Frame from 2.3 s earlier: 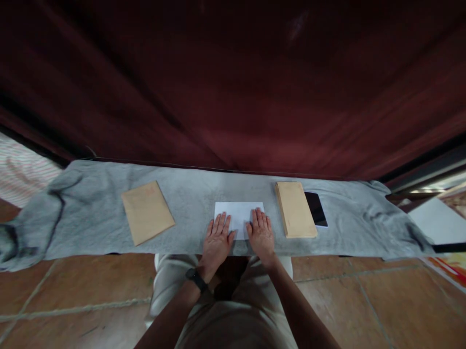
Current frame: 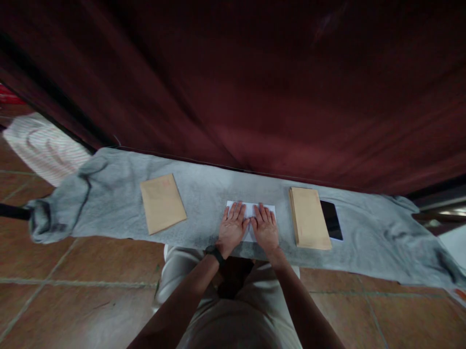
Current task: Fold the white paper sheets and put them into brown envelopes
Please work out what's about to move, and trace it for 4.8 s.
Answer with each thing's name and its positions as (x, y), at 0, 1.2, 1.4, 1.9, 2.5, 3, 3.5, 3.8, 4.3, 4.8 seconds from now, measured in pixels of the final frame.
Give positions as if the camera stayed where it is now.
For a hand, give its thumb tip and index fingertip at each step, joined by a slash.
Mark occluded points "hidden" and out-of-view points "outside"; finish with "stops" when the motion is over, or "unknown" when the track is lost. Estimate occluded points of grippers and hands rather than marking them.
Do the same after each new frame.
white paper sheet: (250, 222) (250, 222) (255, 221) (255, 208) (251, 220) stops
left hand: (247, 221)/(245, 207) (235, 209)/(237, 201) (235, 206)/(237, 204) (231, 220)/(235, 219) (236, 229)/(244, 219) (247, 220)/(240, 205) (255, 221)/(252, 205) (250, 219)/(248, 204) (238, 222)/(233, 206) (238, 222)/(233, 207)
right hand: (253, 220)/(255, 208) (270, 209)/(265, 207) (272, 203)/(267, 202) (278, 226)/(269, 224) (260, 225)/(254, 214) (255, 220)/(258, 208) (263, 222)/(269, 209) stops

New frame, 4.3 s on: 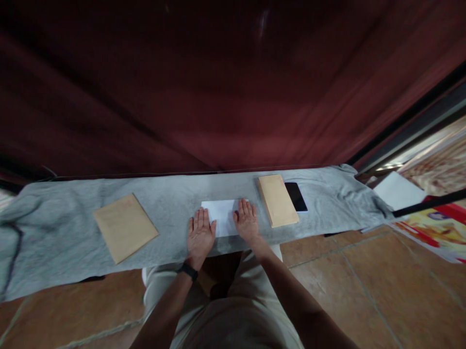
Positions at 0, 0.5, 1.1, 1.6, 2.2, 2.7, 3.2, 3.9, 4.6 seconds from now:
white paper sheet: (225, 218) (225, 217) (227, 219) (228, 205) (227, 212) stops
left hand: (214, 223)/(206, 209) (214, 223)/(206, 210) (214, 223)/(207, 211) (202, 219)/(196, 212) (216, 229)/(213, 220) (214, 227)/(214, 216) (219, 215)/(214, 203) (225, 240)/(225, 226) (236, 226)/(236, 212)
right hand: (234, 214)/(238, 202) (237, 214)/(241, 202) (244, 203)/(241, 202) (247, 209)/(248, 213) (246, 223)/(243, 219) (227, 229)/(228, 214) (227, 229)/(228, 215) (232, 228)/(231, 215) (230, 242)/(228, 229)

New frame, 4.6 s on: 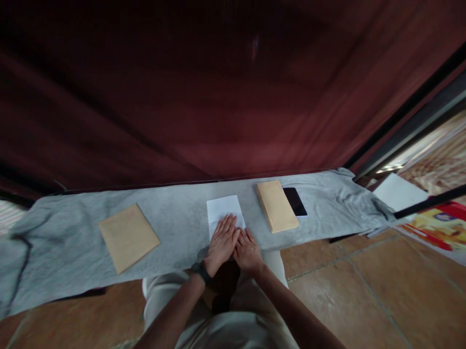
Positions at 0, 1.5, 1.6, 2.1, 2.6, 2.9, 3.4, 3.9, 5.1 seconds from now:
left hand: (236, 233)/(236, 219) (214, 249)/(226, 237) (213, 248)/(224, 237) (209, 251)/(218, 241) (210, 234)/(212, 235) (210, 224)/(211, 227) (209, 218)/(209, 221) (210, 216)/(208, 218) (209, 212)/(207, 214)
right hand: (231, 249)/(228, 236) (232, 248)/(228, 235) (233, 248)/(229, 235) (249, 243)/(239, 239) (245, 227)/(243, 231) (244, 219)/(241, 220) (243, 214)/(242, 215) (242, 211)/(243, 213) (240, 207)/(244, 210)

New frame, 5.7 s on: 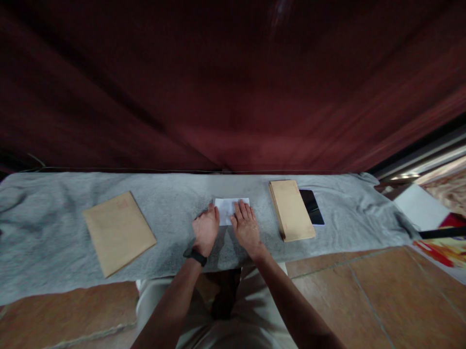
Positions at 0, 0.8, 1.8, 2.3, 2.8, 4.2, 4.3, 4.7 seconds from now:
left hand: (215, 210)/(211, 211) (215, 209)/(210, 210) (227, 220)/(227, 206) (228, 221)/(229, 206) (228, 221)/(226, 206) (222, 224)/(231, 218) (224, 221)/(233, 209) (229, 215)/(228, 213)
right hand: (232, 218)/(235, 205) (231, 219)/(235, 204) (236, 222)/(238, 208) (234, 220)/(236, 207) (236, 219)/(240, 206) (238, 225)/(235, 213) (244, 220)/(237, 210) (245, 220)/(236, 214)

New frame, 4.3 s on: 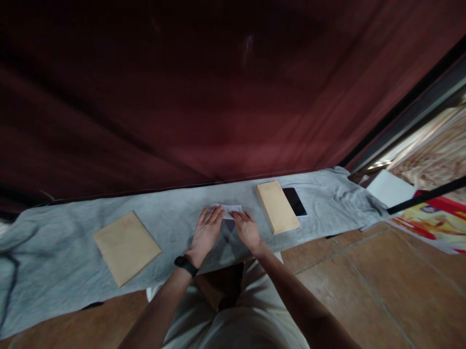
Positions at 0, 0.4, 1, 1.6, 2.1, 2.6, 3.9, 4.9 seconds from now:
white paper sheet: (226, 212) (231, 210) (225, 228) stops
left hand: (218, 223)/(225, 212) (222, 218)/(222, 217) (215, 226)/(216, 223) (230, 235)/(227, 221) (220, 238)/(212, 224) (231, 244)/(223, 229) (230, 236)/(223, 221) (229, 236)/(223, 222)
right hand: (236, 221)/(230, 214) (236, 220)/(228, 216) (236, 231)/(232, 219) (234, 231)/(233, 219) (238, 228)/(241, 215) (238, 229)/(241, 216) (232, 234)/(230, 221) (248, 229)/(246, 221)

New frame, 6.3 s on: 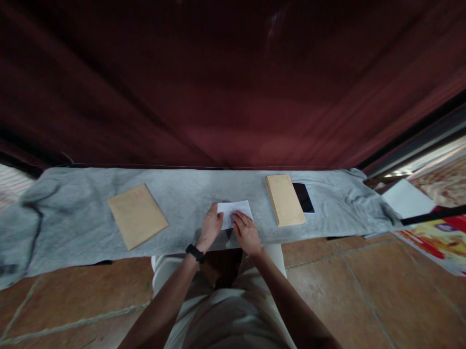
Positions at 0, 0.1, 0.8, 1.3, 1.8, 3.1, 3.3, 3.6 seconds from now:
left hand: (220, 215)/(221, 206) (220, 214)/(219, 204) (225, 229)/(231, 217) (219, 231)/(222, 222) (228, 219)/(225, 206) (226, 227)/(229, 215) stops
right hand: (235, 225)/(231, 216) (235, 224)/(231, 216) (233, 224)/(229, 213) (242, 222)/(239, 212) (242, 222)/(240, 212) (248, 216)/(245, 205) (243, 216)/(239, 206) (233, 222)/(229, 212)

